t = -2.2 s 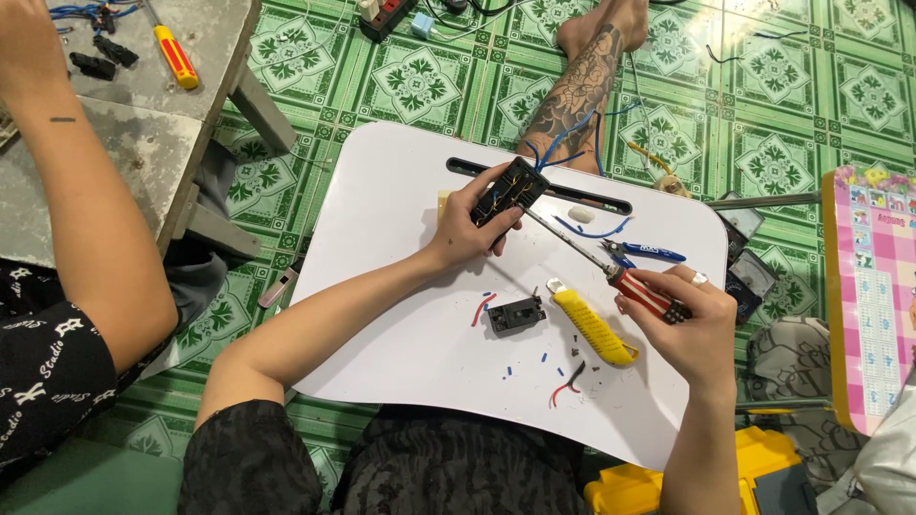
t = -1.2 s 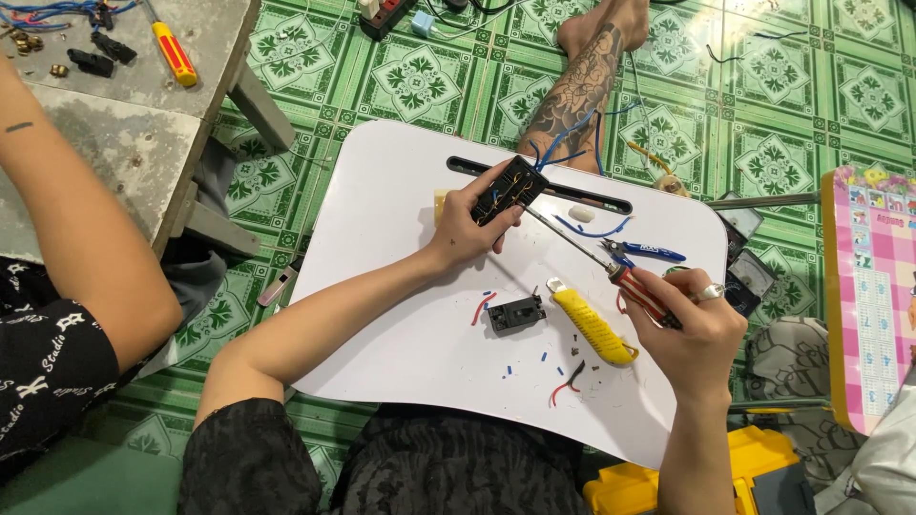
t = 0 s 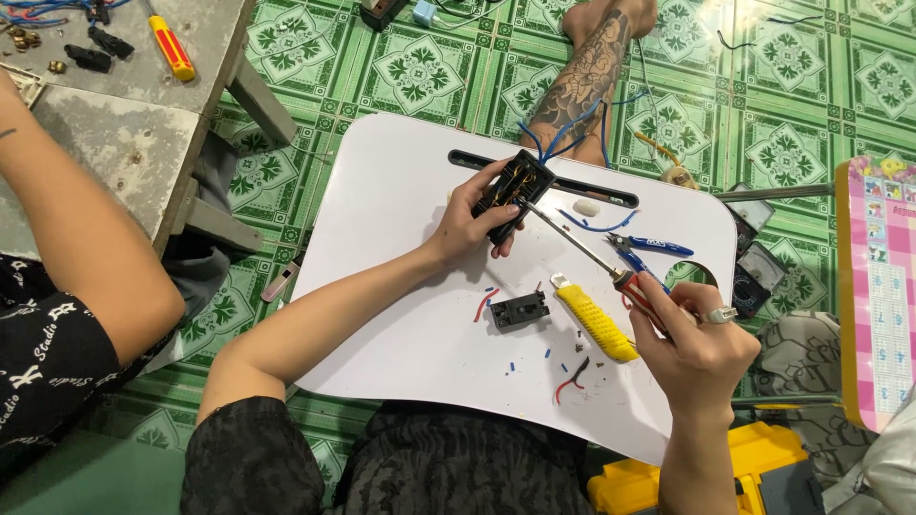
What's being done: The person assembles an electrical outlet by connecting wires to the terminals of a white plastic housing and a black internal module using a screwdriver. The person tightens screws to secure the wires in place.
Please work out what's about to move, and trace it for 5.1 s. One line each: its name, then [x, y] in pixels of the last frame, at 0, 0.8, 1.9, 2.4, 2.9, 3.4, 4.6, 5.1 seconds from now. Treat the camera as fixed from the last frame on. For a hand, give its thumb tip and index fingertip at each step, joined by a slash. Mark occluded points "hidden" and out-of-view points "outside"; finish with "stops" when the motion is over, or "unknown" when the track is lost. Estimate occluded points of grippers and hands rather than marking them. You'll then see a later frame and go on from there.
black outlet module with blue wires: [512, 195] [513, 193] [513, 196] [508, 212] [514, 259] [521, 239] [511, 202] [512, 203]
screwdriver with red, white and black handle: [618, 276] [617, 275] [626, 258] [743, 289] [677, 274] [666, 297] [606, 280] [608, 277]
left hand: [516, 208]/[521, 160] [524, 210]/[516, 148] [527, 214]/[518, 147] [492, 206]/[524, 202] [490, 242]/[538, 219] [498, 233]/[522, 183] [510, 212]/[512, 164] [514, 209]/[521, 159]
right hand: [640, 290]/[646, 281] [633, 307]/[635, 275] [650, 261]/[627, 263] [710, 293]/[742, 293] [664, 293]/[698, 276] [663, 318]/[663, 283] [617, 306]/[610, 274] [623, 287]/[607, 271]

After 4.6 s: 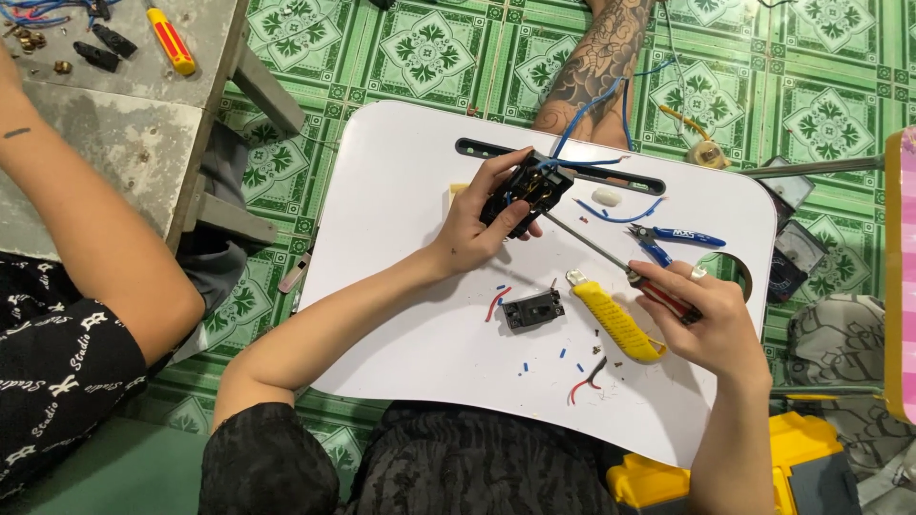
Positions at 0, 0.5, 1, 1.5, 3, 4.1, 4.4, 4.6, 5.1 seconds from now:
black outlet module with blue wires: [527, 193] [528, 194] [529, 197] [529, 198] [539, 223] [553, 231] [554, 236] stops
screwdriver with red, white and black handle: [630, 272] [632, 268] [639, 266] [636, 270] [639, 283] [646, 287] [650, 292] stops
left hand: [526, 203]/[527, 152] [530, 201]/[537, 145] [533, 201]/[537, 146] [528, 202]/[538, 148] [528, 224]/[546, 176] [543, 234]/[556, 184] [542, 238]/[555, 189] [542, 239]/[556, 192] [549, 241]/[564, 191]
right hand: [642, 300]/[635, 266] [648, 279]/[631, 263] [647, 275]/[644, 247] [650, 281]/[636, 266] [635, 277]/[630, 266] [630, 278]/[628, 271] [628, 277]/[628, 275] [625, 277]/[631, 273] [622, 280]/[622, 276]

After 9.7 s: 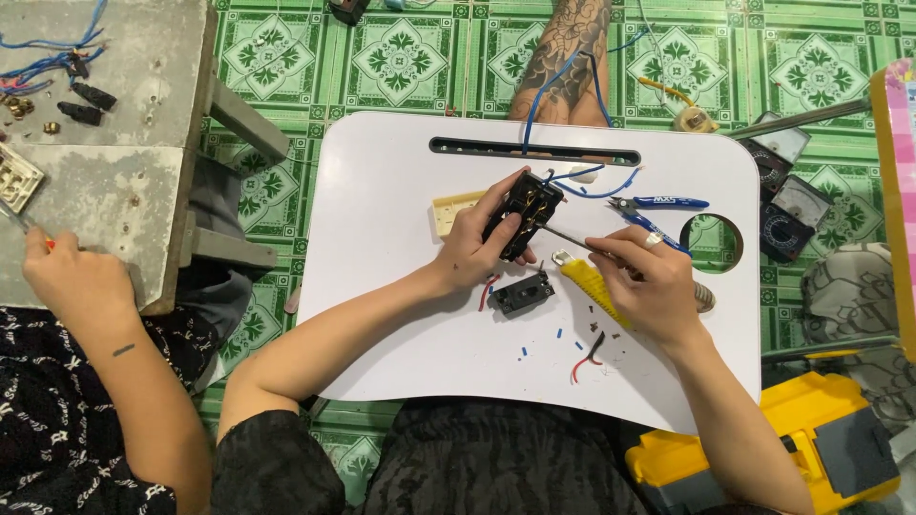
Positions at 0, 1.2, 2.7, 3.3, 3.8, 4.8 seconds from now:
black outlet module with blue wires: [524, 215] [524, 215] [529, 246] [529, 232] [523, 216] [525, 224]
screwdriver with red, white and black handle: [627, 265] [628, 266] [656, 263] [660, 261] [640, 274] [629, 280]
left hand: [515, 216]/[531, 170] [515, 215]/[531, 170] [526, 257]/[532, 233] [529, 246]/[533, 222] [520, 226]/[523, 185] [528, 248]/[509, 210]
right hand: [598, 256]/[591, 244] [596, 257]/[585, 244] [621, 236]/[629, 232] [625, 233]/[636, 228] [601, 261]/[604, 254] [587, 265]/[587, 257]

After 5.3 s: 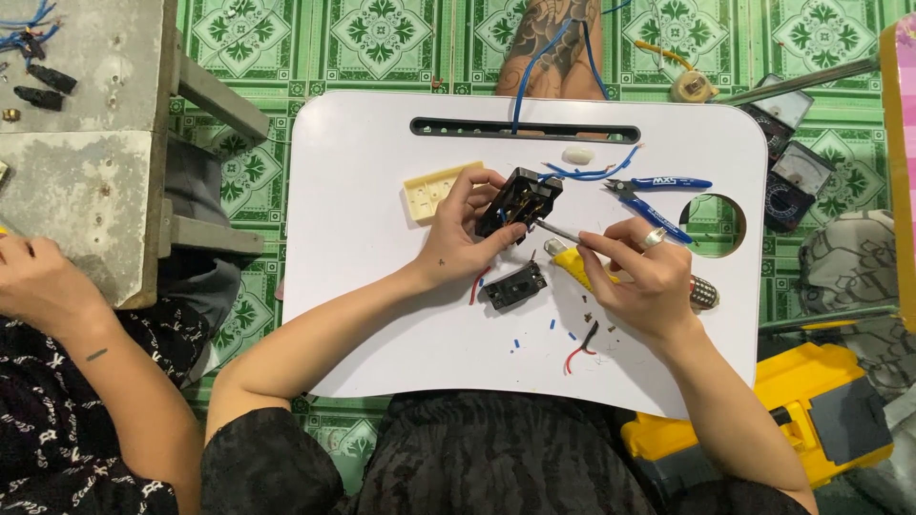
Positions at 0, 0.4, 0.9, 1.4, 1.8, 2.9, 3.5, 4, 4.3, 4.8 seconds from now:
black outlet module with blue wires: [518, 205] [518, 206] [517, 202] [513, 203] [513, 204] [512, 200] [536, 228] [513, 198] stops
screwdriver with red, white and black handle: [627, 260] [628, 261] [628, 258] [628, 258] [627, 259] [630, 260] [650, 260] [645, 258] [641, 255] [633, 256]
left hand: [518, 226]/[500, 188] [519, 226]/[501, 188] [520, 223]/[502, 184] [521, 221]/[500, 181] [523, 222]/[502, 182] [521, 216]/[500, 178] [527, 232]/[542, 217] [515, 214]/[514, 178] [523, 210]/[527, 177] [513, 203]/[522, 171]
right hand: [584, 246]/[582, 237] [585, 246]/[583, 235] [583, 242]/[582, 231] [580, 242]/[580, 234] [580, 246]/[580, 235] [586, 247]/[587, 237] [601, 246]/[603, 235] [596, 248]/[594, 230] stops

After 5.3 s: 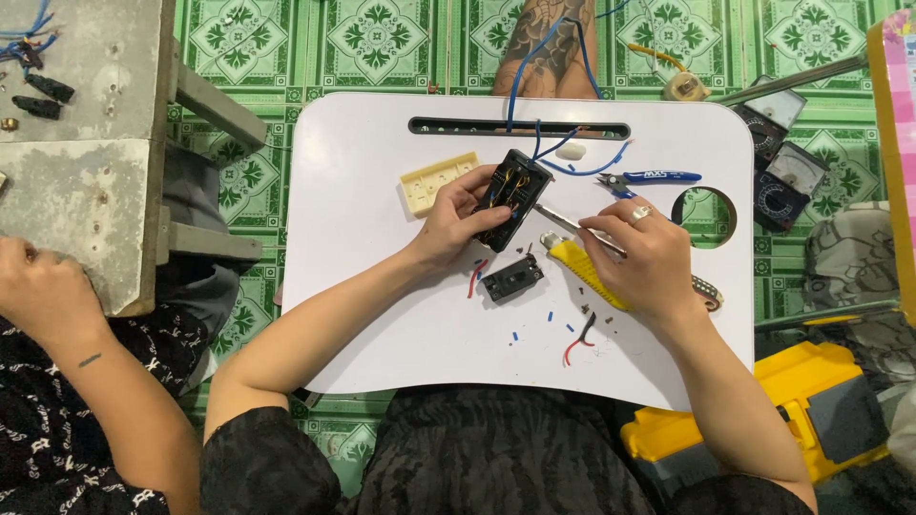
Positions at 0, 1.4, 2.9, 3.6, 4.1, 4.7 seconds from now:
black outlet module with blue wires: [512, 199] [527, 233] [526, 240] [521, 242] [521, 239] [523, 231]
screwdriver with red, white and black handle: [630, 256] [655, 271] stops
left hand: [510, 210]/[515, 169] [540, 254]/[545, 197] [533, 269]/[553, 213] [528, 268]/[548, 212] [524, 262]/[547, 209] [525, 252]/[546, 199]
right hand: [585, 228]/[583, 223] [552, 256]/[553, 254] [575, 237]/[577, 229] [572, 244]/[576, 241] [578, 244]/[579, 239] [593, 230]/[599, 236]

